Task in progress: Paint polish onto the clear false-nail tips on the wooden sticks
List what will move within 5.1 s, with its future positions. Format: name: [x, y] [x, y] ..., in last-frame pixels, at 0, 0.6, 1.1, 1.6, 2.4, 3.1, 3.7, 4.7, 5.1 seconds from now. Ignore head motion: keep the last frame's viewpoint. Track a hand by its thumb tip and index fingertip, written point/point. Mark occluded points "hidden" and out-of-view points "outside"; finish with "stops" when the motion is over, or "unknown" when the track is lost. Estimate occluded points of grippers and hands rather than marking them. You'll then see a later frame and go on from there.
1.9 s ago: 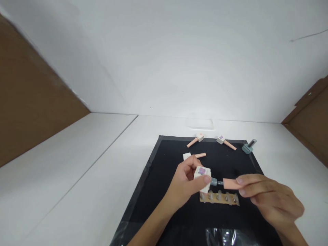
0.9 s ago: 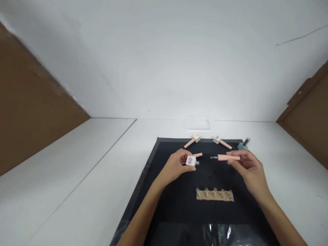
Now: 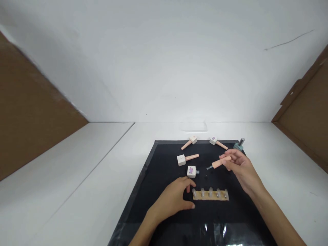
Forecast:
peach polish brush cap: [220, 163] [238, 186] [241, 192] [237, 175] [221, 156] [222, 159] [221, 164] [221, 166] [223, 162]
wooden stick with five clear nail tips: [211, 195] [199, 199] [207, 179] [213, 156] [220, 191] [221, 198] [219, 192] [219, 190] [219, 189]
left hand: [190, 207]/[195, 191] [207, 170]/[210, 175] [215, 168]/[216, 174] [202, 149]/[197, 155] [203, 165]/[200, 174] [206, 170]/[203, 180] [208, 173]/[203, 182] [207, 180]/[206, 186] [207, 182]/[207, 186]
right hand: [222, 159]/[225, 155] [228, 168]/[222, 163] [229, 175]/[223, 171] [232, 160]/[228, 155] [227, 149]/[221, 147] [226, 155]/[221, 152] [223, 160]/[219, 157] [221, 164]/[219, 162] [225, 161]/[220, 162]

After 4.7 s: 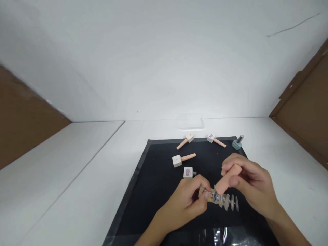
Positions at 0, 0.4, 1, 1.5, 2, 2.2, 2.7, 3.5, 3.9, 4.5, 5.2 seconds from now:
peach polish brush cap: [227, 180] [230, 175] [228, 178] [233, 174] [230, 179] [237, 179] [229, 177] [240, 171] [235, 180] [237, 169] [238, 176]
wooden stick with five clear nail tips: [221, 200] [220, 198] [221, 198] [223, 202] [226, 206] [223, 203] [221, 201] [223, 204] [223, 205] [233, 224] [228, 224]
left hand: [208, 192]/[207, 199] [208, 194]/[208, 199] [208, 194]/[209, 199] [207, 196]/[206, 202] [208, 199]/[206, 206] [206, 199]/[207, 205] [207, 199]/[208, 203] [208, 199]/[208, 201] [210, 196]/[207, 201] [210, 193]/[205, 197] [208, 194]/[203, 199]
right hand: [227, 178]/[223, 175] [231, 174]/[226, 174] [229, 176]/[222, 175] [237, 169]/[230, 165] [233, 174]/[227, 171] [241, 175]/[232, 172] [230, 172]/[225, 173] [243, 163]/[235, 162] [236, 171]/[229, 172] [246, 164]/[236, 163] [248, 167]/[238, 166]

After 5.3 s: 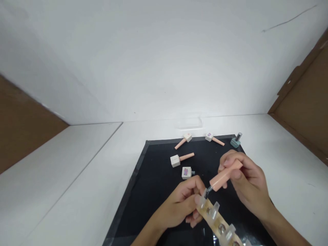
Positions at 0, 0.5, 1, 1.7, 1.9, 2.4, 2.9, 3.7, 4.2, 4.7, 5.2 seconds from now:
peach polish brush cap: [224, 176] [231, 172] [224, 183] [240, 142] [231, 144] [229, 144] [225, 146] [226, 181] [233, 178] [227, 187] [228, 178]
wooden stick with five clear nail tips: [221, 227] [222, 225] [222, 225] [220, 188] [214, 173] [216, 174] [211, 178] [212, 193] [214, 194] stops
left hand: [201, 198]/[198, 201] [201, 194]/[198, 199] [202, 194]/[199, 199] [193, 181]/[195, 183] [190, 175]/[192, 178] [196, 177]/[195, 182] [201, 180]/[197, 181] [208, 197]/[202, 197] [207, 197]/[202, 198] [206, 202]/[203, 205] [206, 203]/[204, 207]
right hand: [233, 167]/[226, 167] [239, 167]/[230, 166] [232, 180]/[223, 177] [250, 138]/[244, 140] [241, 138]/[235, 141] [239, 139]/[235, 142] [236, 140]/[231, 146] [227, 176]/[226, 185] [237, 179]/[231, 184] [231, 186]/[227, 192] [224, 179]/[227, 189]

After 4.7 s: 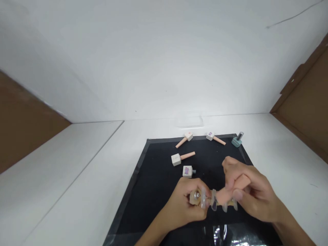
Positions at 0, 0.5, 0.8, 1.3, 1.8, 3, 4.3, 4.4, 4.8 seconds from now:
peach polish brush cap: [231, 191] [231, 181] [229, 184] [233, 186] [228, 185] [236, 185] [238, 180] [233, 183] [235, 173]
right hand: [235, 190]/[230, 195] [227, 182]/[230, 192] [221, 182]/[229, 191] [225, 181]/[233, 195] [224, 182]/[231, 195] [241, 182]/[233, 186] [238, 175]/[234, 183] [235, 178]/[233, 188] [235, 170]/[233, 179]

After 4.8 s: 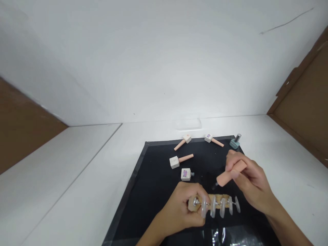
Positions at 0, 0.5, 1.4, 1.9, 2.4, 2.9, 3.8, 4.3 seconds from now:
peach polish brush cap: [230, 174] [227, 180] [230, 179] [230, 198] [236, 178] [232, 185] [231, 201] [242, 167]
wooden stick with five clear nail tips: [214, 203] [213, 202] [212, 199] [209, 201] [213, 202] [218, 220] [215, 222] [217, 224]
left hand: [208, 210]/[205, 213] [207, 211]/[201, 209] [206, 205]/[207, 211] [204, 204]/[207, 210] [206, 210]/[205, 211] [204, 200]/[198, 203] [202, 199]/[197, 204] [202, 202]/[197, 205]
right hand: [230, 171]/[228, 180] [229, 176]/[226, 184] [223, 175]/[229, 188] [223, 190]/[231, 203] [229, 175]/[232, 187] [235, 187]/[227, 189] [242, 208]/[227, 206] [248, 163]/[238, 167]

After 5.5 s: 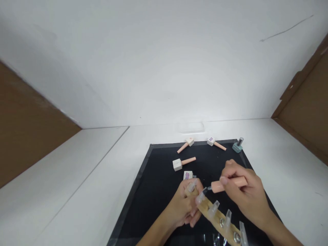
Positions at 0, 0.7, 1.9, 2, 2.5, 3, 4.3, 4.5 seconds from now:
peach polish brush cap: [228, 184] [227, 187] [232, 191] [234, 194] [227, 191] [224, 191] [231, 195] [229, 193]
wooden stick with five clear nail tips: [216, 217] [216, 216] [207, 221] [206, 222] [199, 221] stops
left hand: [203, 198]/[199, 201] [204, 196]/[198, 200] [201, 210]/[198, 208] [199, 209]/[198, 208] [193, 204]/[194, 206] [193, 203]/[198, 201] [193, 200]/[192, 206] [194, 201]/[194, 206]
right hand: [219, 175]/[227, 192] [220, 176]/[228, 192] [224, 179]/[232, 195] [224, 181]/[232, 196] [221, 190]/[220, 191] [217, 193]/[214, 193] [225, 197]/[218, 199] [223, 192]/[216, 197]

